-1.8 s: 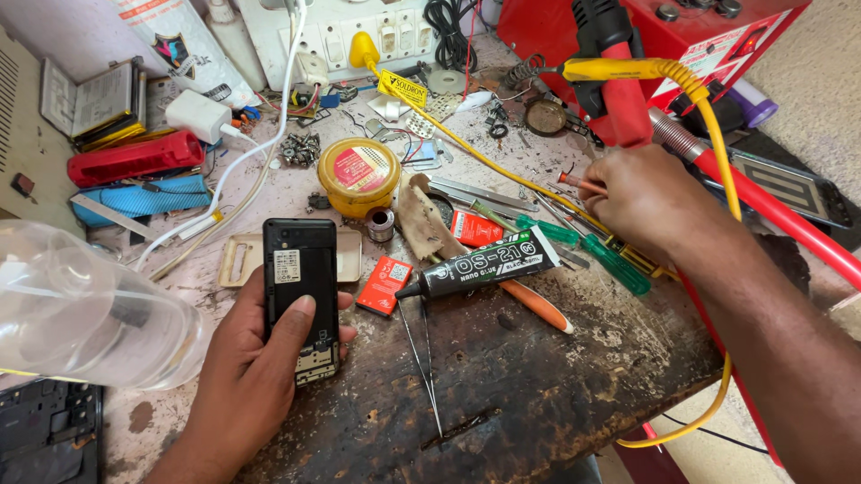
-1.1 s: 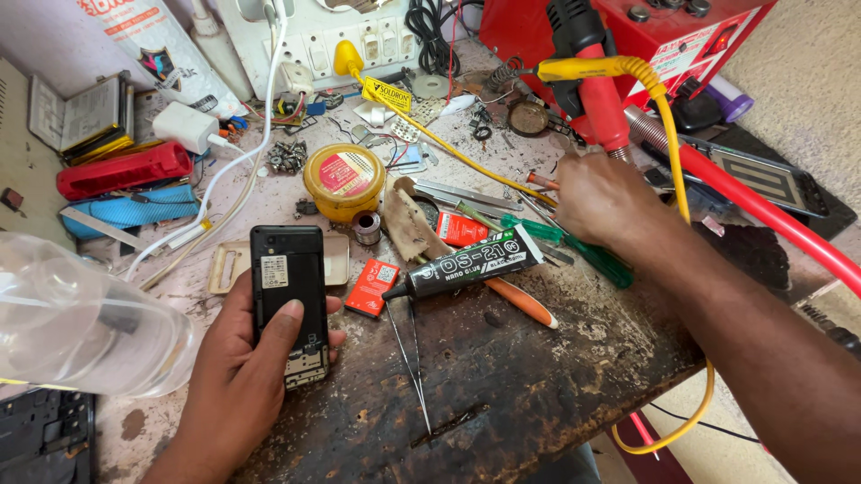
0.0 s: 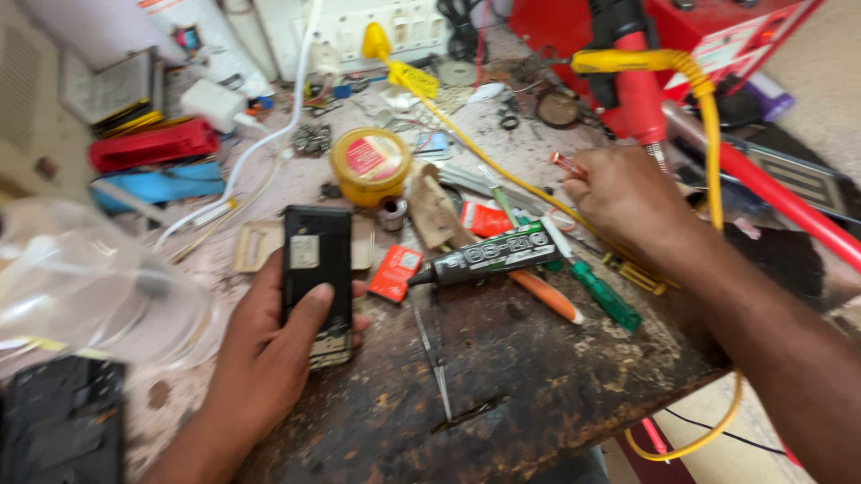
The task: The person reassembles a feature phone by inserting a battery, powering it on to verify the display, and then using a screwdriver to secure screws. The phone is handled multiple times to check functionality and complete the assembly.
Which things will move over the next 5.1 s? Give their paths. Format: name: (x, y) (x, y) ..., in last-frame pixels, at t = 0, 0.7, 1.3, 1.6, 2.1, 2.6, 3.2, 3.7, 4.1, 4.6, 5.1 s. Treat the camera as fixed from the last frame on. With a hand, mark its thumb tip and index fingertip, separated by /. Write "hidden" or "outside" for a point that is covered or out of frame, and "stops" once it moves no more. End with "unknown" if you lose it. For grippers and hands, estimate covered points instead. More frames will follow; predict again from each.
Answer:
black feature phone with open back: (318, 284) (327, 282) (326, 284) (325, 284) (287, 256) (300, 255) (302, 259) (293, 264) (300, 272) (308, 269) (304, 262)
small screwdriver with orange cap: (572, 167) (590, 144) (568, 169) (597, 142) (487, 253) (444, 276) (492, 303) (577, 208) (574, 175) (386, 151) (407, 83)
black OS-21 glue tube: (495, 253) (495, 253) (495, 253) (495, 253) (495, 253) (504, 244) (517, 231) (536, 169) (564, 147) (570, 150) (570, 150)
dark metal tweezers: (433, 352) (433, 352) (433, 352) (433, 352) (433, 352) (433, 352) (445, 269) (470, 281) stops
round yellow flux jar: (370, 167) (370, 167) (370, 167) (370, 167) (370, 167) (370, 167) (370, 167) (370, 167) (370, 167) (369, 155) (380, 105)
left hand: (326, 286)/(332, 249) (332, 294)/(343, 252) (331, 294)/(344, 257) (328, 292)/(341, 257) (300, 264)/(300, 233) (313, 260)/(312, 237) (311, 264)/(313, 240) (306, 267)/(306, 239) (312, 273)/(307, 244) (320, 271)/(313, 240) (318, 265)/(306, 236)
right hand: (570, 186)/(577, 188) (586, 174)/(592, 179) (568, 182)/(574, 181) (584, 153)/(603, 175) (478, 274)/(479, 266) (436, 308)/(432, 277) (482, 323)/(477, 294) (543, 211)/(558, 159) (574, 183)/(582, 153) (369, 202)/(369, 115) (382, 134)/(396, 74)

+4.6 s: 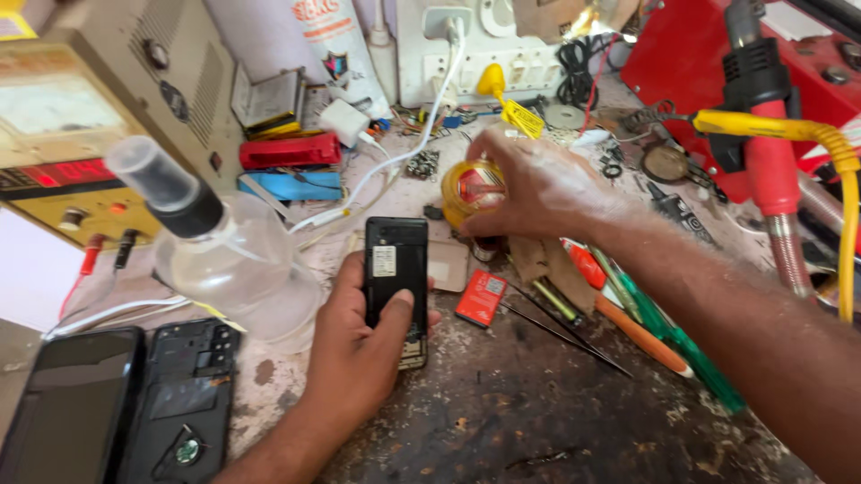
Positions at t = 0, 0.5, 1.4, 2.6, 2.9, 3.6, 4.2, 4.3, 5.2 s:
small screwdriver with orange cap: (484, 188) (517, 128) (571, 143) (561, 169) (541, 178) (703, 106) (537, 198) (525, 199) (610, 207)
round yellow flux jar: (475, 192) (495, 148) (412, 188) stops
beige cleaning cloth: (542, 262) (542, 262) (542, 262) (542, 262) (542, 262) (635, 167) (491, 164) stops
right hand: (461, 234)/(474, 153) (485, 173)/(506, 118) (561, 160)/(552, 151) (543, 189)/(552, 174) (520, 201)/(536, 180) (670, 123)/(661, 127) (527, 212)/(525, 204) (526, 215)/(522, 210) (593, 232)/(598, 214)

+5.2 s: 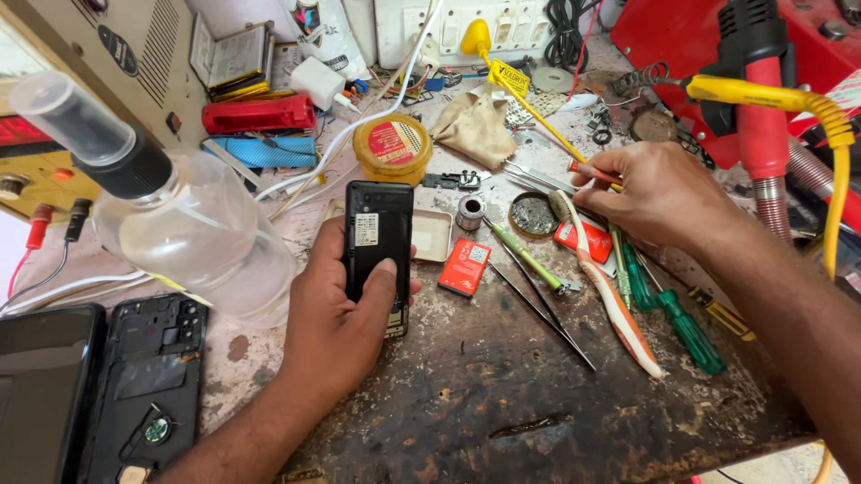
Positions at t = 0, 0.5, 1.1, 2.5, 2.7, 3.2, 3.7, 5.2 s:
black feature phone with open back: (378, 255) (371, 259) (362, 285) (376, 330) (379, 334) (376, 340) (380, 344) (397, 358)
small screwdriver with orange cap: (595, 173) (625, 176) (671, 181) (668, 173) (653, 180) (643, 174) (690, 147) (687, 331)
left hand: (388, 262)/(380, 228) (386, 263)/(381, 233) (380, 279)/(344, 204) (390, 312)/(365, 243) (396, 315)/(369, 245) (400, 319)/(369, 252) (405, 316)/(371, 257) outside
right hand: (577, 198)/(583, 181) (608, 194)/(606, 187) (659, 206)/(657, 192) (667, 203)/(670, 199) (652, 201)/(655, 191) (636, 195)/(645, 188) (666, 176)/(684, 187) (639, 330)/(627, 313)

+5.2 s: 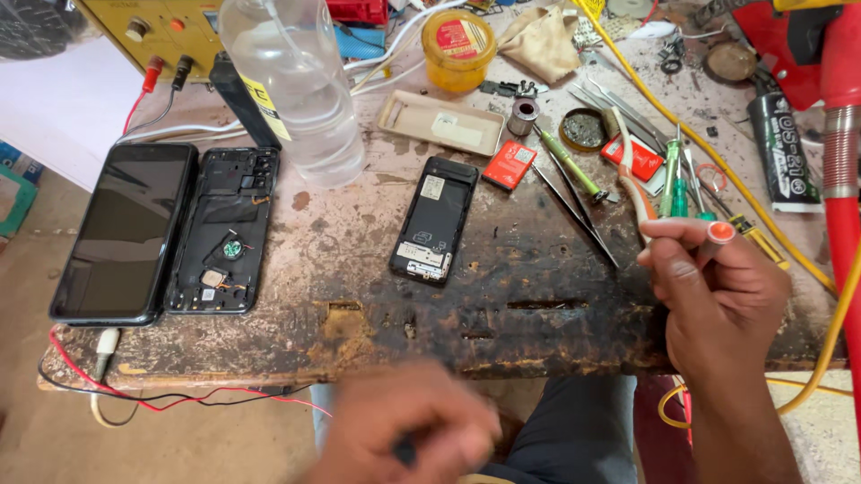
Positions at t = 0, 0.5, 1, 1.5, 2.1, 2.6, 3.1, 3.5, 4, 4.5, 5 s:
small screwdriver with orange cap: (710, 247) (692, 229) (685, 209) (602, 278) (369, 417) (262, 412) (327, 416) (334, 405) (336, 406) (341, 403) (344, 403)
dark metal tweezers: (576, 212) (576, 212) (576, 212) (576, 212) (576, 212) (636, 189) (573, 199) (513, 333) (482, 323) (452, 396) (444, 390)
round black magnet with screws: hidden hidden (415, 364) (397, 377) (389, 386) (380, 396) stops
left hand: (460, 442)/(463, 435) (326, 394)/(385, 303) (314, 374)/(392, 304) (322, 372)/(413, 368) (384, 431)/(425, 408) (296, 407)/(301, 416) (403, 434)/(358, 388) (417, 419)/(337, 371) (421, 420)/(323, 366) (423, 411)/(320, 363) (425, 412)/(324, 362)
right hand: (664, 243)/(655, 229) (649, 234)/(639, 222) (644, 218)/(635, 209) (566, 292)/(563, 269) (474, 458)/(487, 444) (693, 209)/(701, 215) (540, 209)/(561, 199) (461, 382)/(462, 348) (429, 370)/(429, 336) (398, 406)/(392, 378) (396, 401)/(401, 378)

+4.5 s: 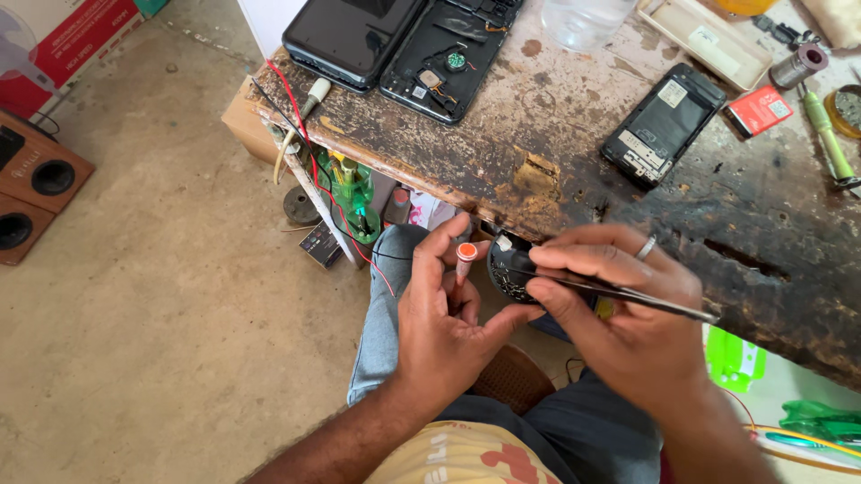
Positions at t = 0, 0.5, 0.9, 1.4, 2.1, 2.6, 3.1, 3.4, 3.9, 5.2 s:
dark metal tweezers: (616, 292) (594, 289) (597, 295) outside (611, 302) (596, 291) (594, 286) (623, 287) (839, 224) (647, 304)
right hand: (542, 283)/(552, 254) (530, 282)/(546, 264) (538, 280)/(552, 265) (766, 202)/(785, 192) (546, 293)/(556, 271) (532, 282)/(542, 264) (531, 281)/(541, 264) (551, 273)/(563, 258) (747, 201)/(769, 192) (575, 312)/(594, 290)

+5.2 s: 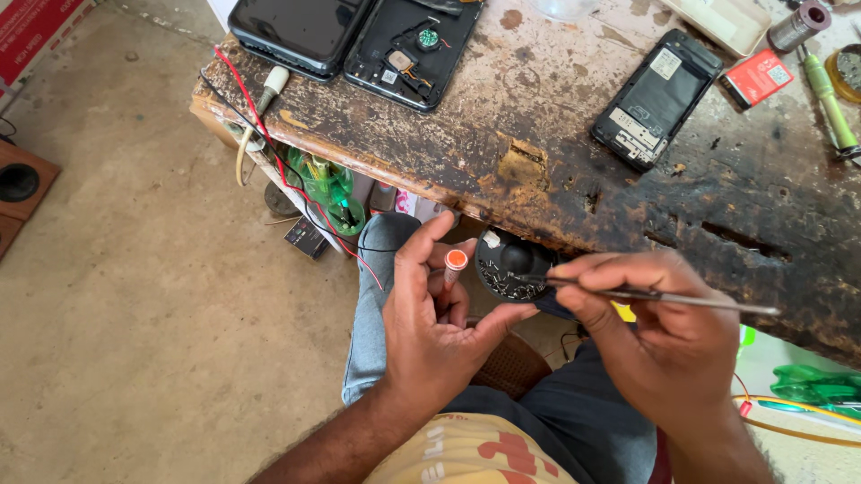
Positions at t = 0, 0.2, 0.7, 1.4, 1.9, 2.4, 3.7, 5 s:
dark metal tweezers: (648, 294) (652, 295) (645, 294) (641, 300) (854, 191) (801, 275) (772, 259) (712, 280)
right hand: (572, 303)/(591, 279) (574, 307)/(595, 281) (568, 301)/(585, 281) (560, 304)/(575, 284) (771, 173)/(809, 172) (697, 269)/(742, 252) (680, 261)/(725, 242) (628, 293)/(657, 269)

